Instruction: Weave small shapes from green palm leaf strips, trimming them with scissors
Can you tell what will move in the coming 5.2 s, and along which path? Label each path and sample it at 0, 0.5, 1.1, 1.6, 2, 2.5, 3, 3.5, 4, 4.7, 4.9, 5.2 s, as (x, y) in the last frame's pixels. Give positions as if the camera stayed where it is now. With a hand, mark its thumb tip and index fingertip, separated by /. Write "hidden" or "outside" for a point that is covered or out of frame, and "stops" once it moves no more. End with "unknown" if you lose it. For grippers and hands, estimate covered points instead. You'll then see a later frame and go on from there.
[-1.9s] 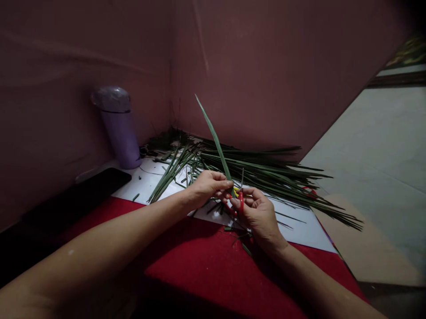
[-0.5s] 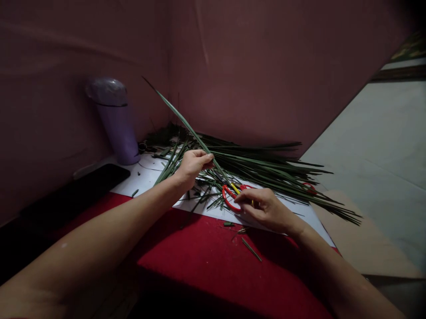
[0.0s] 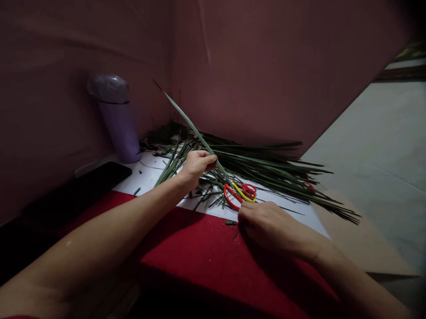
long green palm leaf strip: (197, 134) (199, 136) (219, 153) (224, 159) (223, 157) (222, 154) (215, 106) (206, 107) (218, 118) (222, 129) stops
left hand: (218, 157)/(216, 161) (219, 159)/(217, 163) (229, 174)/(223, 178) (233, 178)/(226, 182) (230, 176)/(225, 180) (227, 178)/(223, 182) (211, 144)/(211, 151) (201, 139)/(204, 147) (208, 150)/(209, 158) (212, 157)/(212, 163) stops
right hand: (249, 222)/(246, 227) (246, 220)/(240, 224) (238, 185)/(241, 186) (242, 186)/(245, 187) (249, 179)/(251, 180) (262, 180)/(259, 180) (227, 172)/(223, 175) (220, 167)/(217, 168) (217, 164)/(215, 166) (226, 164)/(223, 164) stops

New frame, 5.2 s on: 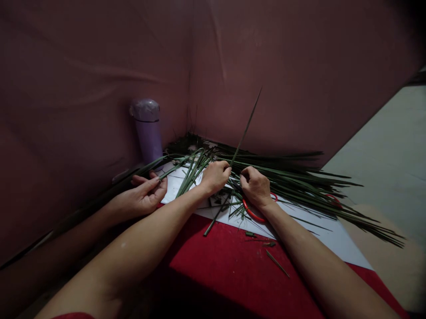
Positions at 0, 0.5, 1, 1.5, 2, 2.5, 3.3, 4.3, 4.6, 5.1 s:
long green palm leaf strip: (241, 142) (238, 146) (236, 155) (243, 151) (250, 153) (260, 141) (266, 169) (267, 173) stops
left hand: (231, 168)/(231, 174) (236, 167)/(235, 174) (239, 176)/(239, 177) (238, 179)/(240, 170) (244, 180)/(243, 183) (245, 181)/(244, 182) (249, 193)/(246, 196) (243, 196)/(243, 198) stops
right hand: (244, 176)/(241, 175) (245, 173)/(243, 171) (248, 168)/(249, 169) (245, 171)/(246, 169) (247, 166)/(249, 166) (253, 159)/(255, 160) (256, 182)/(260, 183) (250, 188)/(252, 189) (248, 189)/(249, 190) (248, 191)/(247, 193)

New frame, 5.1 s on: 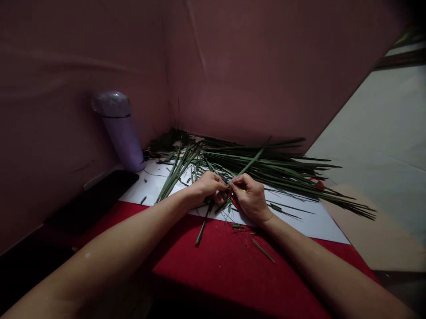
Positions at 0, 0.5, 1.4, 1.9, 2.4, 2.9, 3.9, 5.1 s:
long green palm leaf strip: (250, 164) (249, 165) (251, 163) (252, 163) (252, 162) (252, 160) (257, 134) (251, 127)
left hand: (227, 189)/(227, 191) (227, 189)/(227, 191) (228, 188)/(227, 190) (229, 188)/(228, 190) (229, 188)/(228, 190) (230, 188)/(229, 191) (232, 180)/(229, 180) (234, 172)/(231, 174)
right hand: (232, 184)/(232, 186) (233, 185)/(231, 188) (233, 182)/(233, 185) (235, 179)/(236, 183) (236, 179)/(236, 183) (235, 181)/(235, 184) (240, 176)/(238, 174) (238, 167)/(235, 168)

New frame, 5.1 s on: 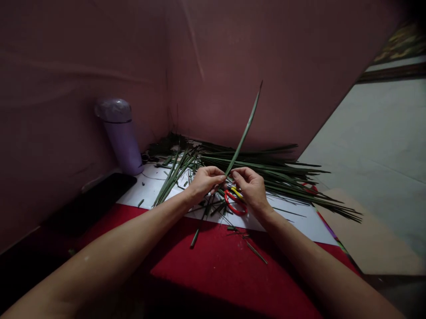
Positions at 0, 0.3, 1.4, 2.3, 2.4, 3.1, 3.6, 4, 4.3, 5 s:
long green palm leaf strip: (244, 135) (246, 138) (253, 131) (252, 142) (254, 142) (257, 164) (264, 182) (265, 184) (257, 154) (223, 172)
left hand: (229, 177)/(226, 179) (231, 181)/(229, 182) (234, 189)/(227, 188) (234, 192)/(227, 194) (234, 194)/(228, 194) (239, 198)/(231, 199) (234, 208)/(227, 206) (231, 210)/(225, 208) (235, 195)/(229, 195) (230, 178)/(222, 183)
right hand: (233, 172)/(230, 173) (233, 175)/(232, 175) (232, 180)/(236, 181) (239, 174)/(240, 178) (239, 174)/(240, 178) (252, 168)/(258, 171) (283, 166)/(293, 169) (299, 165)/(305, 171) (260, 161)/(257, 167) (225, 192)/(230, 195)

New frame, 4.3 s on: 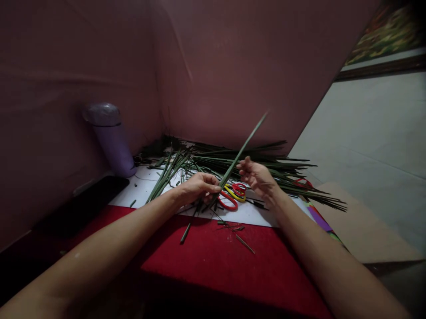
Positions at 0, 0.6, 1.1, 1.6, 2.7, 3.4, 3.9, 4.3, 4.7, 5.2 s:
long green palm leaf strip: (242, 151) (211, 169) (210, 169) (239, 194) (243, 203) (214, 152) (195, 155) (194, 159) (195, 162) (207, 168)
small red-handled scissors: (238, 189) (238, 189) (238, 189) (238, 189) (238, 189) (236, 188) (234, 187) (234, 187) (220, 197) (226, 195)
left hand: (223, 191)/(218, 191) (218, 175)/(211, 181) (201, 144)/(196, 145) (191, 131)/(190, 131) (199, 133)/(197, 133) (222, 165)/(218, 171) (202, 163)/(198, 168) (202, 169)/(198, 171) (203, 170)/(198, 172) (216, 179)/(211, 180)
right hand: (246, 158)/(245, 164) (213, 189)/(219, 191) (221, 196)/(229, 198) (261, 223)/(268, 231) unknown

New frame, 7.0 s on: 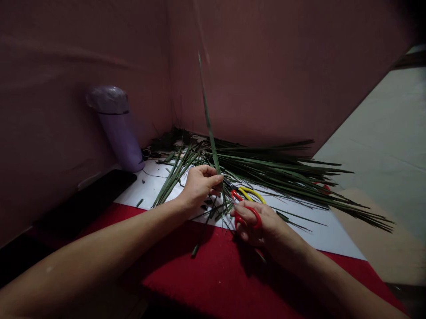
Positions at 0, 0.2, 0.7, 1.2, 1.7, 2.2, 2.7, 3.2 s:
long green palm leaf strip: (213, 146) (212, 142) (213, 138) (212, 151) (211, 156) (211, 153) (211, 154) (213, 158)
small red-handled scissors: (244, 214) (242, 215) (241, 215) (239, 214) (238, 214) (236, 214) (236, 217) (235, 218)
right hand: (235, 207)/(237, 221) (235, 208)/(235, 221) (233, 207)/(235, 219) (233, 209)/(236, 214) (230, 213)/(232, 215) (230, 216)/(235, 217) stops

